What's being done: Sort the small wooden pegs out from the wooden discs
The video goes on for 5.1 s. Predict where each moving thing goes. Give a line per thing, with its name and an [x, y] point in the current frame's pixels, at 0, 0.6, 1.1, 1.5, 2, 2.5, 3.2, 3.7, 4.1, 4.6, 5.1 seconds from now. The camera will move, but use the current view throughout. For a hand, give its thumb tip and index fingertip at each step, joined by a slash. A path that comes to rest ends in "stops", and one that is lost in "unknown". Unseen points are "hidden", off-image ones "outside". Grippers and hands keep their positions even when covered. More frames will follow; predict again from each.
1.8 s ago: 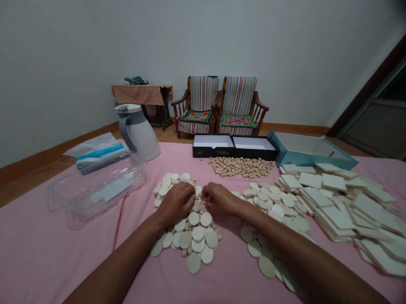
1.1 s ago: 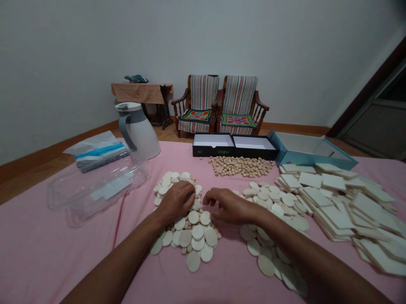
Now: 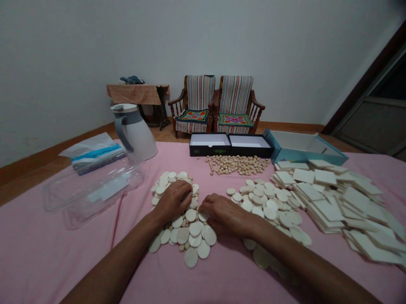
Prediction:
pile of mixed wooden discs and pegs: [183, 220] [181, 213] [178, 210] [178, 210] [182, 211] stops
left hand: [191, 193]/[193, 194] [212, 259]/[222, 231] [210, 244]/[225, 235] [217, 227]/[221, 222] [201, 202]/[206, 201] [213, 221]/[212, 224] [219, 212]/[221, 215] [219, 175]/[222, 171] [221, 217]/[228, 221] [210, 173]/[216, 175] [216, 193]/[219, 193]
right hand: [211, 217]/[202, 217] [254, 205]/[243, 192] [250, 216]/[239, 212] [248, 218]/[240, 217] [253, 214]/[245, 214] [255, 213]/[248, 212] [260, 211]/[252, 209] stops

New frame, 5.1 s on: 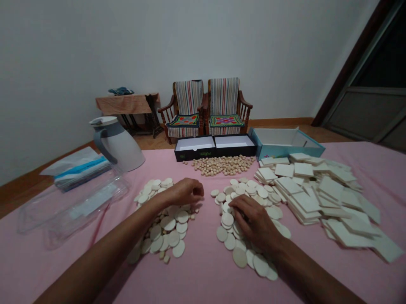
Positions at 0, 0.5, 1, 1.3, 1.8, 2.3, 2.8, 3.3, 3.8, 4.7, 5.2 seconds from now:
left hand: [198, 197]/[201, 197] [199, 191]/[202, 189] [190, 211]/[196, 215] [194, 194]/[199, 193] [195, 217]/[199, 217] [176, 172]/[176, 173] [172, 182]/[173, 181] [180, 188]/[185, 187] [190, 184]/[192, 183] [193, 197]/[202, 192] [199, 192]/[204, 192]

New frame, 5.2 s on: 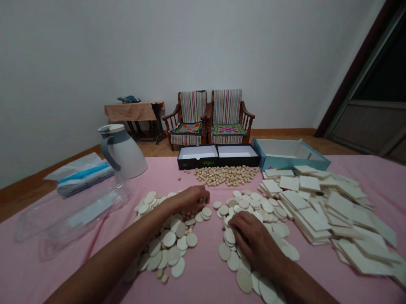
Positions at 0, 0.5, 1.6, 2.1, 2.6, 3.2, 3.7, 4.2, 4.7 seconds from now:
left hand: [202, 203]/[207, 203] [207, 220]/[209, 209] [210, 216]/[215, 206] [207, 215]/[212, 213] [182, 193]/[186, 194] [191, 191]/[195, 189] [218, 203]/[223, 198] [192, 211]/[196, 206] [196, 208]/[200, 206]
right hand: [237, 230]/[229, 230] [236, 230]/[228, 231] [248, 215]/[241, 213] [247, 215]/[240, 214] stops

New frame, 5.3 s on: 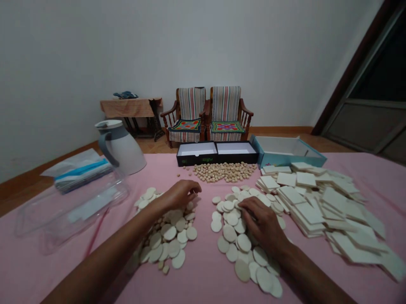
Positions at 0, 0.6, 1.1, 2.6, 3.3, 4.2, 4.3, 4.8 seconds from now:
round wooden disc: hidden hidden hidden hidden [200, 209] [214, 207] [219, 205] hidden
left hand: [194, 196]/[200, 195] [183, 200]/[189, 198] [200, 194]/[202, 193] [182, 203]/[189, 201] [183, 194]/[184, 195] [212, 212]/[218, 203] [217, 213]/[222, 202] [210, 243]/[218, 216]

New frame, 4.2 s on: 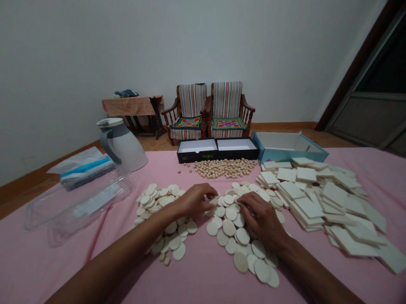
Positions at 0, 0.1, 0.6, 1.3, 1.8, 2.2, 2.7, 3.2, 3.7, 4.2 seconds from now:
round wooden disc: hidden hidden hidden hidden hidden hidden hidden hidden [174, 191] [194, 184]
left hand: [212, 206]/[217, 197] [216, 207]/[222, 196] [209, 235]/[217, 209] [215, 236]/[219, 212] [227, 204]/[221, 186] [239, 212]/[228, 195] [196, 201]/[202, 192] [149, 184]/[160, 184] [150, 185]/[160, 187] [156, 188]/[164, 190]
right hand: [244, 206]/[237, 205] [244, 206]/[237, 205] [244, 206]/[237, 205] [244, 206]/[237, 205] [243, 206]/[237, 206] [244, 206]/[237, 205] [242, 205]/[235, 204] [186, 195]/[181, 187] [179, 196]/[174, 189] [201, 187]/[199, 185]

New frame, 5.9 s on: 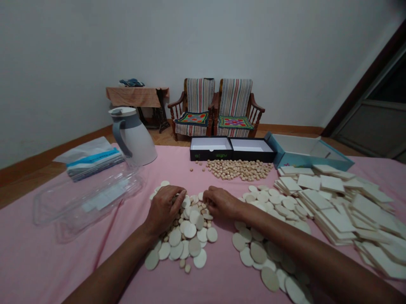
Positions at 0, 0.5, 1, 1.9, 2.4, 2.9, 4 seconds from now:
small wooden disc: [201, 197] [201, 197] [201, 197] [201, 197] [201, 197] [201, 197] [217, 165]
right hand: [211, 206]/[204, 204] [217, 191]/[210, 191] [219, 188]/[213, 186] [210, 181]/[205, 179] [203, 195]/[198, 192] [212, 203]/[206, 201] [223, 168]/[220, 166]

